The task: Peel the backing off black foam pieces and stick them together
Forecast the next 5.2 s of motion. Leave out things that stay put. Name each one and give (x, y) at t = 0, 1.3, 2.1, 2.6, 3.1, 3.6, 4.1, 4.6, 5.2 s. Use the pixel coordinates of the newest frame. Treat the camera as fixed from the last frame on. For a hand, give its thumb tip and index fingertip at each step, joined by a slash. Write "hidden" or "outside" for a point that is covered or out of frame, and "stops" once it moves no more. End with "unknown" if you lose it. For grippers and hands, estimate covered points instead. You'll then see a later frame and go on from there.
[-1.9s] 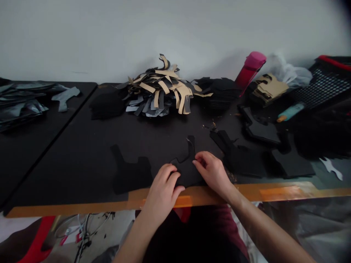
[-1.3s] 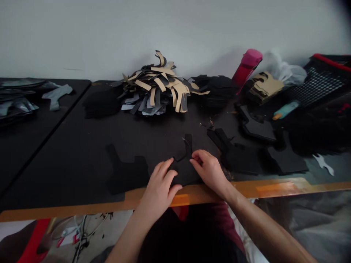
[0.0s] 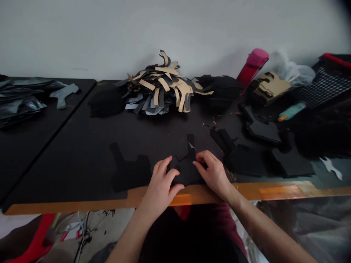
black foam piece with fabric layer: (186, 170) (186, 170) (188, 169) (188, 169) (189, 169) (189, 169) (187, 168) (191, 169) (201, 179)
left hand: (180, 182)/(179, 177) (180, 182)/(183, 172) (178, 181)/(183, 172) (177, 181)/(183, 172) (177, 183)/(183, 173) (178, 183)/(183, 173) (179, 182)/(183, 173) (182, 178)/(176, 155) (190, 175)/(182, 160)
right hand: (197, 161)/(197, 162) (195, 160)/(196, 156) (193, 143)/(195, 141) (193, 142)/(194, 142) (192, 141)/(193, 140) (193, 137)/(194, 138) (192, 137)/(192, 135) (198, 126)/(200, 123) (212, 143)/(204, 153)

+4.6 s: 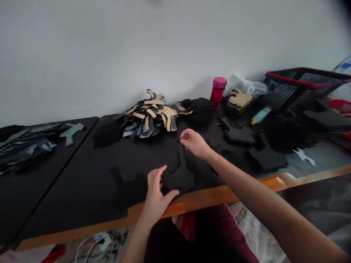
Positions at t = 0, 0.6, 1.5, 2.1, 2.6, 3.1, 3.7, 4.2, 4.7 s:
black foam piece with fabric layer: (181, 178) (185, 183) (183, 186) (185, 178) hidden hidden (265, 160) stops
black fabric cutout: (131, 191) (131, 191) (131, 191) (131, 191) (131, 191) (131, 191) (128, 192) (165, 179) (174, 175)
left hand: (174, 188)/(167, 168) (177, 182)/(171, 171) (171, 178)/(171, 173) (188, 194)/(181, 180) (182, 197)/(183, 189) (129, 206)/(126, 192) (126, 204)/(126, 197) (151, 194)/(164, 184) (165, 192)/(172, 180)
right hand: (181, 141)/(182, 138) (187, 152)/(186, 161) (191, 179)/(190, 181) (200, 167)/(198, 171) unknown

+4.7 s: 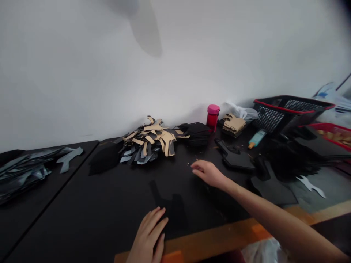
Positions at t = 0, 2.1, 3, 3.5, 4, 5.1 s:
dark adhesive foam piece: hidden (155, 124) (178, 181) (158, 201) (160, 222) (161, 246)
tan backing paper piece: hidden (154, 125) (177, 183) hidden hidden hidden
tan backing paper strip: hidden (165, 112) (183, 159) hidden hidden hidden
right hand: (194, 171)/(191, 169) (160, 123)/(161, 125) (187, 181)/(189, 176) (183, 196)/(180, 185) (174, 226)/(177, 223) (176, 251)/(171, 241)

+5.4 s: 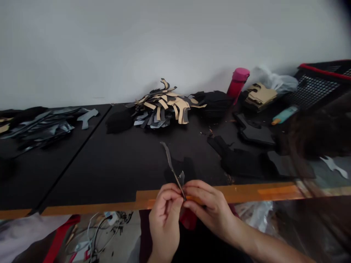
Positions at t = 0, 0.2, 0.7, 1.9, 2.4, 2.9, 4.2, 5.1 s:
dark adhesive foam piece: (179, 183) (178, 178) (179, 176) (191, 181) (211, 179) (252, 154) (319, 210) (236, 223)
tan backing paper piece: hidden hidden hidden (177, 180) (158, 177) (197, 196) hidden hidden
tan backing paper strip: hidden hidden hidden (164, 153) (189, 169) (233, 126) (292, 166) (208, 186)
left hand: (180, 198)/(181, 204) (186, 198)/(186, 198) (183, 195)/(185, 197) (178, 182)/(173, 180) (147, 175)/(142, 172) (189, 195)/(184, 187) unknown
right hand: (186, 203)/(181, 194) (192, 196)/(185, 190) (193, 197)/(183, 189) (202, 178)/(200, 182) (222, 170)/(222, 175) (272, 158)/(271, 161) outside/(348, 221) (251, 224)/(246, 221)

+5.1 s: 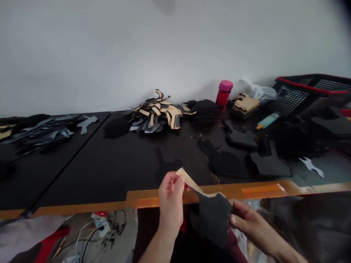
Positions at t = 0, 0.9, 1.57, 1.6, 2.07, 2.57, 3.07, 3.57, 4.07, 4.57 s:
dark adhesive foam piece: (213, 215) (200, 215) (194, 193) (193, 192) (190, 192) (199, 193) (195, 194) (192, 191) (194, 188) (200, 189)
tan backing paper strip: (191, 183) (208, 201) (218, 190) (220, 189) (270, 219) (257, 229) hidden hidden hidden hidden
left hand: (181, 174)/(179, 182) (202, 185)/(203, 187) (168, 166)/(168, 169) (167, 166)/(167, 169) (168, 164)/(166, 164) (178, 167)/(178, 167) (174, 167)/(175, 168) (170, 165)/(172, 168) (173, 169)/(181, 169) (176, 172)/(182, 170)
right hand: (228, 217)/(226, 216) (210, 186)/(203, 187) (237, 195)/(233, 195) (239, 195)/(236, 195) (286, 229)/(286, 230) (252, 223)/(260, 230) (207, 185)/(205, 182) (206, 183)/(205, 185) (212, 179)/(210, 181) (216, 179)/(211, 180)

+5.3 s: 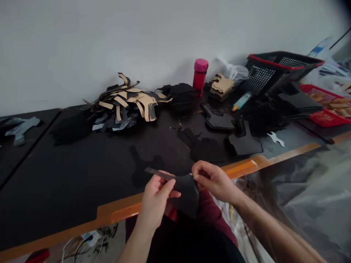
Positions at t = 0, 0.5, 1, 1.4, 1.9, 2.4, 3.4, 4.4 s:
dark adhesive foam piece: (185, 193) (179, 189) (182, 186) (181, 181) (179, 174) (153, 185) (146, 172) (147, 171)
left hand: (176, 179)/(173, 177) (168, 176)/(166, 177) (169, 173)/(166, 178) (166, 175)/(161, 183) (156, 191)/(155, 179) (139, 198)/(133, 194) (135, 181)/(140, 170) (135, 179)/(139, 170)
right hand: (195, 175)/(196, 178) (206, 175)/(205, 179) (250, 190)/(246, 184) (201, 204)/(188, 203) (198, 168)/(199, 164) (170, 179)/(172, 175) (159, 167)/(158, 165) (160, 168)/(159, 166)

